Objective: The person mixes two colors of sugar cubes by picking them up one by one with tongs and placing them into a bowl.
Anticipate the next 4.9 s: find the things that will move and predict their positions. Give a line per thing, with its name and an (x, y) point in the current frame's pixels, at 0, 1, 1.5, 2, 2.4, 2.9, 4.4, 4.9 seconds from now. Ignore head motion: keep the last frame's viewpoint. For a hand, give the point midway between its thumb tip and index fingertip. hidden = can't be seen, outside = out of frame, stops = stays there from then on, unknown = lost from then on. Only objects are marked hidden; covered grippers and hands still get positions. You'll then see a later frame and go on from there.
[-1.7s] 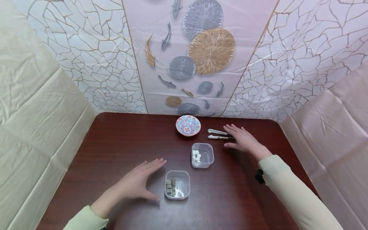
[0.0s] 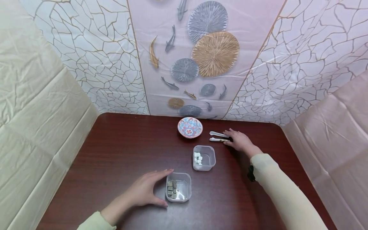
right hand: (227, 137) (228, 136) (227, 134) (228, 133) (230, 134) (230, 136) (229, 139) (229, 144)

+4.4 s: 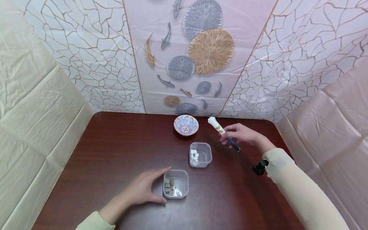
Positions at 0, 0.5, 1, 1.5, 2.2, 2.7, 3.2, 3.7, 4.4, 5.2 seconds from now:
white-tipped tongs with black handle: (224, 134) (223, 138) (217, 144) (208, 150) (201, 162) (195, 170) (191, 174) (187, 176) (182, 175) (181, 174)
right hand: (225, 136) (225, 141) (219, 148) (211, 154) (208, 162) (204, 170) (200, 173) (198, 174) (193, 173) (192, 172)

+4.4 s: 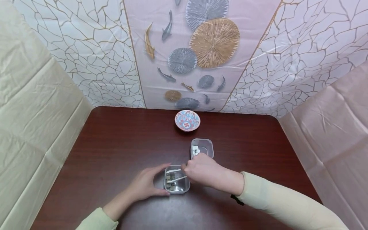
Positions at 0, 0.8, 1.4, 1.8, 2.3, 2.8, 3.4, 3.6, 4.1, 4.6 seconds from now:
white-tipped tongs with black handle: (184, 173) (182, 172) (183, 172) (189, 168) (198, 160) (204, 141) (202, 122) (202, 119) stops
brown sugar cube: hidden (168, 176) (168, 175) (170, 172) (174, 164) (180, 144) (183, 124) (183, 123) (183, 122) (184, 125)
right hand: (195, 171) (194, 170) (195, 169) (201, 166) (206, 162) (212, 143) (207, 124) (205, 122) stops

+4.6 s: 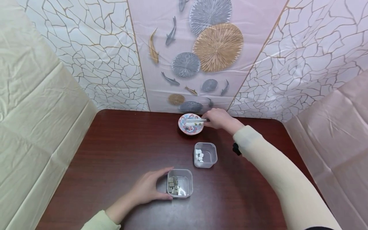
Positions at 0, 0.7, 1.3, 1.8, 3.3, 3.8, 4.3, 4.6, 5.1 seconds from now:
white-tipped tongs with black handle: (204, 121) (213, 133) (213, 153) (201, 174) (188, 176) (199, 168) (206, 151) (206, 140) (205, 121)
brown sugar cube: hidden hidden hidden hidden (172, 183) (177, 173) (182, 155) (184, 145) (188, 125)
right hand: (206, 124) (216, 133) (218, 154) (207, 174) (201, 174) (207, 168) (212, 150) (213, 141) (213, 124)

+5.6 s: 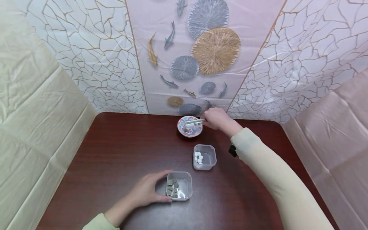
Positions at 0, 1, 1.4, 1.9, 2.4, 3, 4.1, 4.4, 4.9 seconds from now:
white-tipped tongs with black handle: (201, 121) (204, 127) (205, 139) (198, 165) (193, 175) (186, 178) (200, 170) (204, 161) (208, 142)
brown sugar cube: hidden hidden hidden hidden hidden (171, 182) (175, 175) (179, 165) (184, 145)
right hand: (207, 123) (208, 128) (209, 141) (205, 165) (201, 175) (197, 178) (207, 171) (211, 161) (215, 145)

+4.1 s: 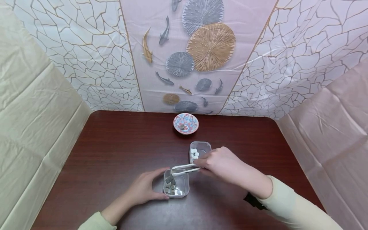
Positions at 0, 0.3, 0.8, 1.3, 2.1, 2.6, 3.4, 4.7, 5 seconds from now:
white-tipped tongs with black handle: (196, 167) (200, 158) (204, 139) (202, 122) (200, 118) (201, 119) (200, 155) (181, 178) (180, 178)
brown sugar cube: (172, 172) (175, 162) (180, 142) (185, 125) stops
right hand: (203, 168) (207, 158) (211, 141) (209, 125) (205, 121) (205, 121) (206, 155) (191, 178) (191, 177)

